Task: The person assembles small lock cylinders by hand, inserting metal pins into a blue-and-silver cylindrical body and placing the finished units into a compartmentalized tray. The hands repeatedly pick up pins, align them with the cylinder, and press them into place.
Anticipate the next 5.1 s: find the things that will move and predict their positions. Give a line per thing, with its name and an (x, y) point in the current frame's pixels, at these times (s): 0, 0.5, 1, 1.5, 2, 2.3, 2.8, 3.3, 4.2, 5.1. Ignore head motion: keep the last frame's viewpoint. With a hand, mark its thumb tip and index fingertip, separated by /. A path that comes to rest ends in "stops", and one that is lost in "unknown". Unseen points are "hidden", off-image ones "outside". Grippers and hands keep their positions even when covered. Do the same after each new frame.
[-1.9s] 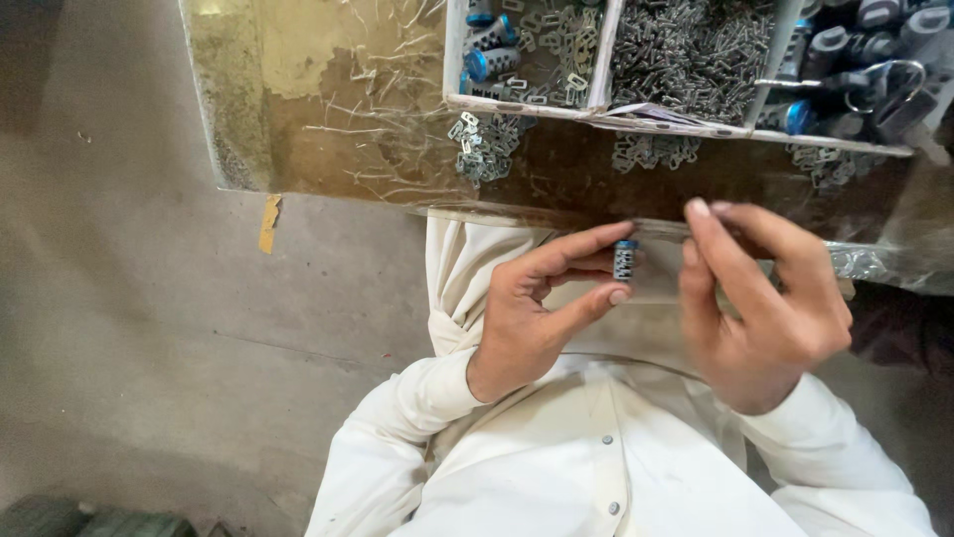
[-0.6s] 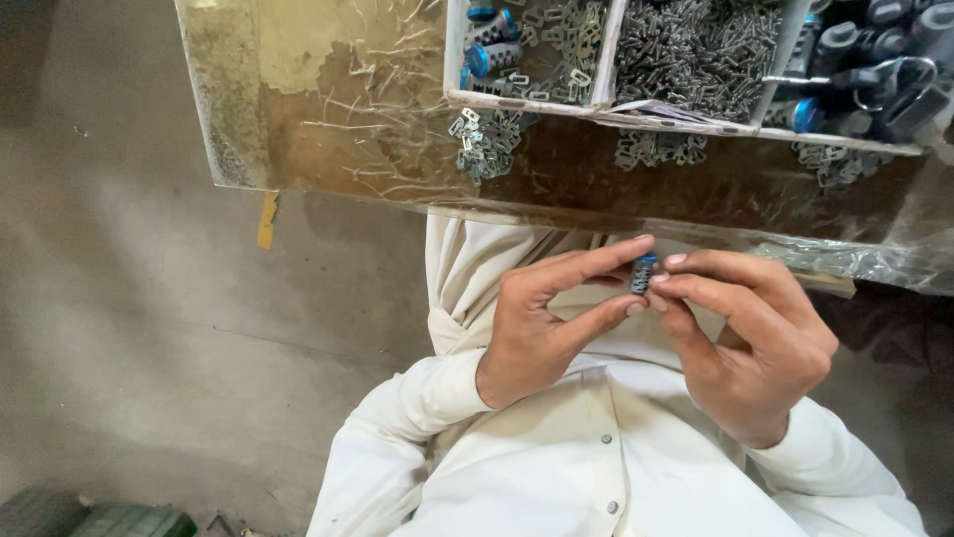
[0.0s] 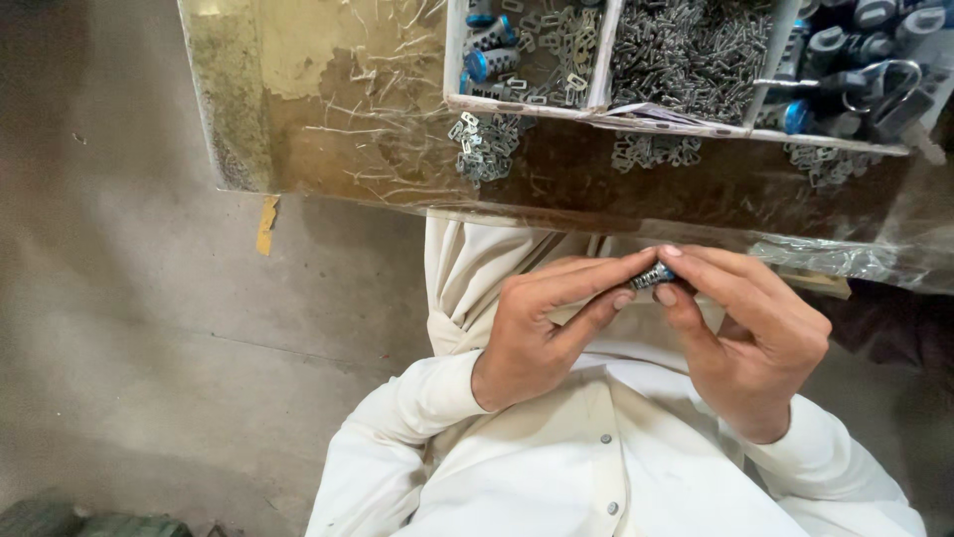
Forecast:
blue-capped silver lock cylinder: (650, 276) (624, 300) (630, 291) (585, 335) hidden hidden hidden hidden hidden hidden
blue-capped silver lock cylinder: hidden hidden hidden outside (584, 43) (631, 105) (713, 212) (719, 31) outside outside
black-headed keys on a ring: (862, 90) (862, 90) (728, 290) (648, 337) hidden hidden hidden hidden hidden hidden
left hand: (629, 305)/(642, 251) (616, 322)/(620, 280) (616, 314)/(622, 276) (590, 307)/(578, 228) outside outside (681, 246)/(715, 181) (690, 107)/outside (716, 21)/outside (721, 22)/outside
right hand: (662, 281)/(677, 247) (824, 151)/(887, 101) (742, 273)/(732, 259) (624, 344)/(615, 302) (833, 217)/(850, 170) (739, 231)/(737, 190) (722, 229)/(770, 166) (783, 78)/(829, 1) (753, 52)/(769, 6) (744, 15)/(779, 8)

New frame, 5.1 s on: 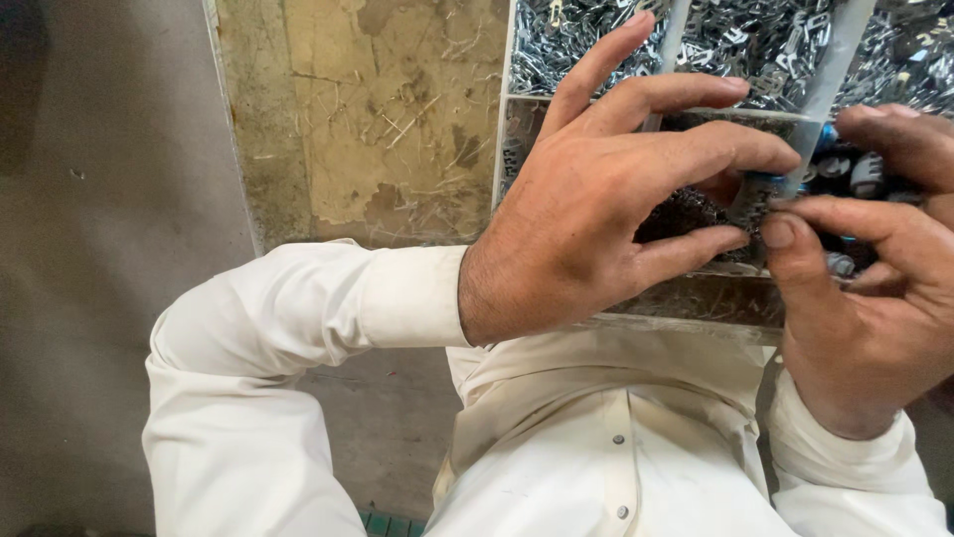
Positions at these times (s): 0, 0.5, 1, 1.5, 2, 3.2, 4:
blue-capped silver lock cylinder: (757, 198) (751, 195) (748, 201) (747, 211) (744, 195) (753, 225) (749, 214)
left hand: (735, 237)/(788, 153) (722, 232)/(780, 162) (718, 235)/(787, 168) (722, 244)/(794, 175) (724, 230)/(787, 162) (725, 254)/(781, 178) (724, 250)/(782, 171)
right hand: (755, 222)/(786, 214) (765, 222)/(781, 214) (780, 226)/(793, 214) (773, 227)/(802, 212) (737, 237)/(769, 216) (767, 237)/(797, 221) (777, 239)/(799, 234)

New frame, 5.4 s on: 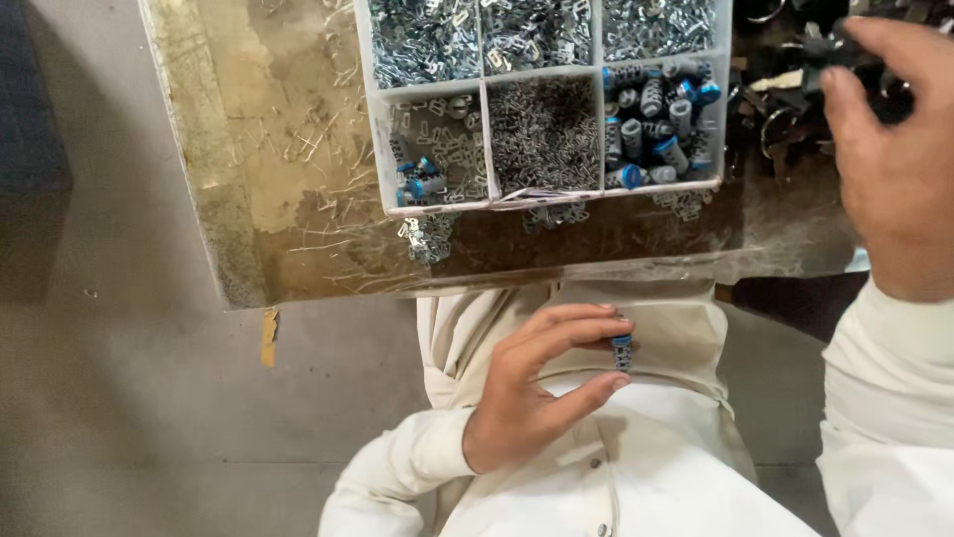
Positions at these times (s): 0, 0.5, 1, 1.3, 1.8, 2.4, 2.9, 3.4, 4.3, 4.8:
blue-capped silver lock cylinder: (622, 352) (602, 348) (590, 336) (600, 326) (582, 307) (564, 291) (584, 291) (584, 291) (567, 286) (583, 290)
black-headed keys on a ring: hidden hidden hidden (760, 93) (683, 137) stops
left hand: (620, 385)/(623, 326) (603, 378)/(601, 324) (595, 364)/(590, 312) (599, 355)/(599, 302) (586, 335)/(582, 284) (572, 318)/(562, 268) (588, 319)/(581, 264) (586, 320)/(582, 263) (571, 313)/(562, 264) (586, 317)/(577, 266)

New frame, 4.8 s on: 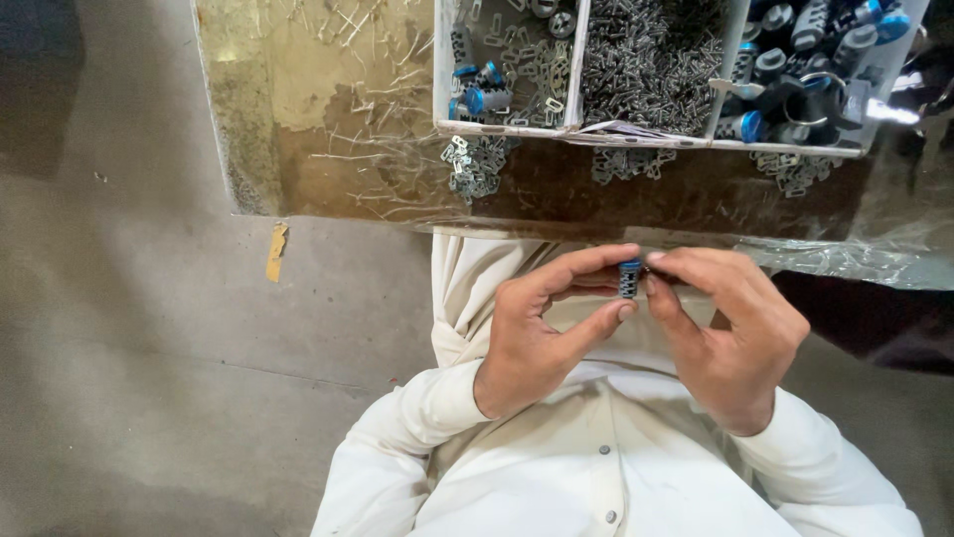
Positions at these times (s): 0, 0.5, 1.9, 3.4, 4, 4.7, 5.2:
blue-capped silver lock cylinder: (629, 279) (638, 283) (651, 280) (656, 284) (645, 278) (648, 283) (618, 278)
left hand: (627, 312)/(626, 249) (632, 317)/(641, 252) (646, 314)/(653, 252) (649, 318)/(659, 252) (641, 314)/(643, 251) (637, 314)/(649, 250) (612, 310)/(614, 245)
right hand: (649, 278)/(665, 257) (650, 281)/(666, 268) (777, 233)/(787, 203) (673, 287)/(683, 275) (723, 254)/(742, 242) (661, 287)/(680, 275) (645, 283)/(643, 261)

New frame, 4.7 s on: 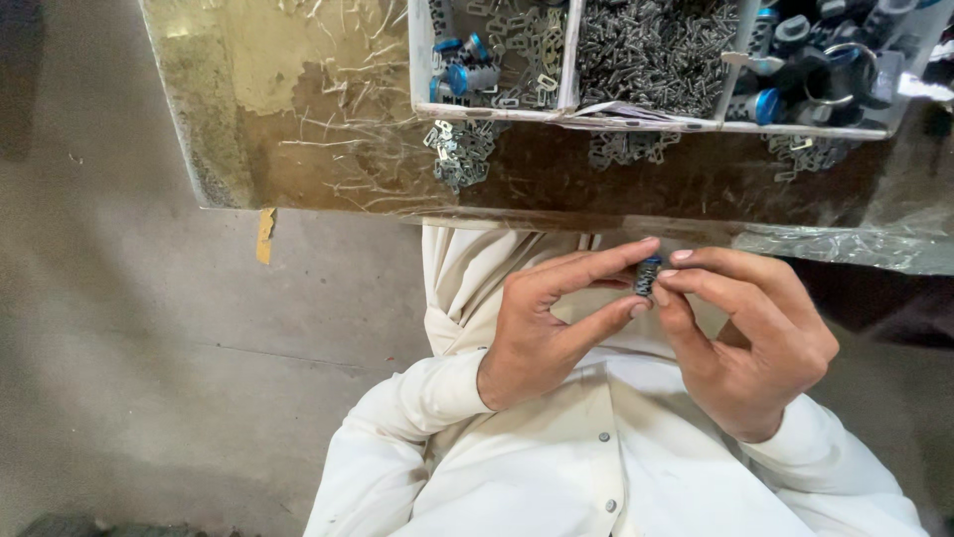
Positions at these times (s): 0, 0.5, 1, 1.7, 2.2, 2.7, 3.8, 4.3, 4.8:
blue-capped silver lock cylinder: (647, 276) (615, 271) (513, 246) (588, 264) (600, 268) (600, 264) (627, 268) (632, 267) (617, 271)
left hand: (636, 309)/(648, 241) (609, 304)/(611, 236) (523, 281)/(506, 216) (587, 301)/(583, 231) (597, 304)/(594, 235) (597, 302)/(595, 232) (623, 304)/(625, 233) (624, 304)/(627, 233) (617, 305)/(613, 235)
right hand: (662, 279)/(681, 268) (644, 277)/(642, 254) (536, 199)/(518, 160) (618, 273)/(631, 256) (633, 274)/(650, 255) (646, 259)/(649, 237) (644, 272)/(665, 252) (643, 285)/(652, 265) (645, 261)/(663, 246)

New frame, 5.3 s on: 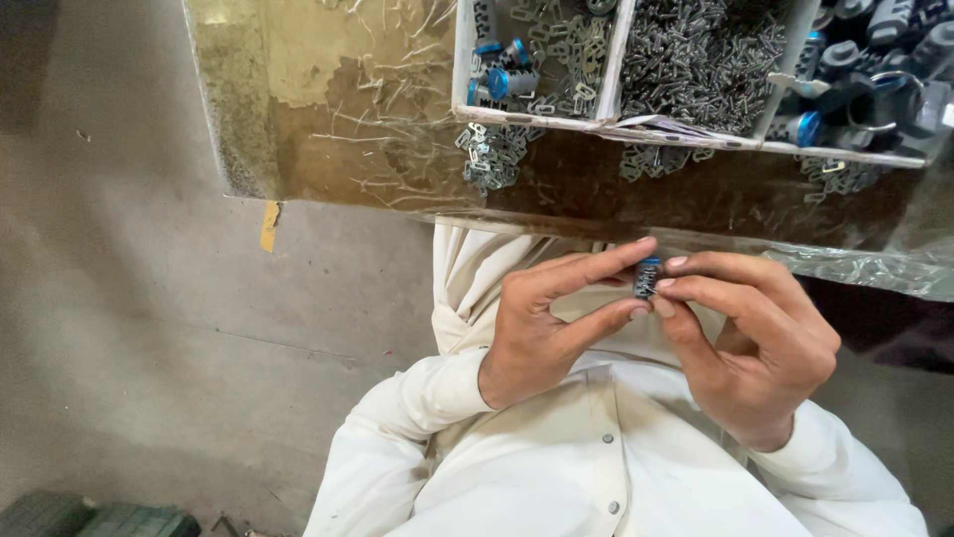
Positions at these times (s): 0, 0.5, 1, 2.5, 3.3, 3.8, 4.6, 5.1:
blue-capped silver lock cylinder: (645, 277) (651, 279) (641, 289) (641, 310) hidden hidden hidden hidden
blue-capped silver lock cylinder: hidden hidden hidden hidden hidden (702, 232) outside outside
black-headed keys on a ring: (866, 101) (866, 101) (866, 101) (683, 317) hidden hidden hidden hidden
left hand: (635, 314)/(642, 242) (635, 310)/(648, 252) (626, 303)/(644, 275) (633, 309)/(659, 289) (549, 11)/outside (682, 271)/(725, 175) (728, 7)/outside (709, 33)/outside
right hand: (661, 294)/(677, 281) (678, 283)/(687, 257) (652, 299)/(653, 283) (664, 305)/(681, 290) (769, 232)/(779, 201) (713, 235)/(743, 185) (771, 49)/(799, 2) (762, 16)/(799, 3)

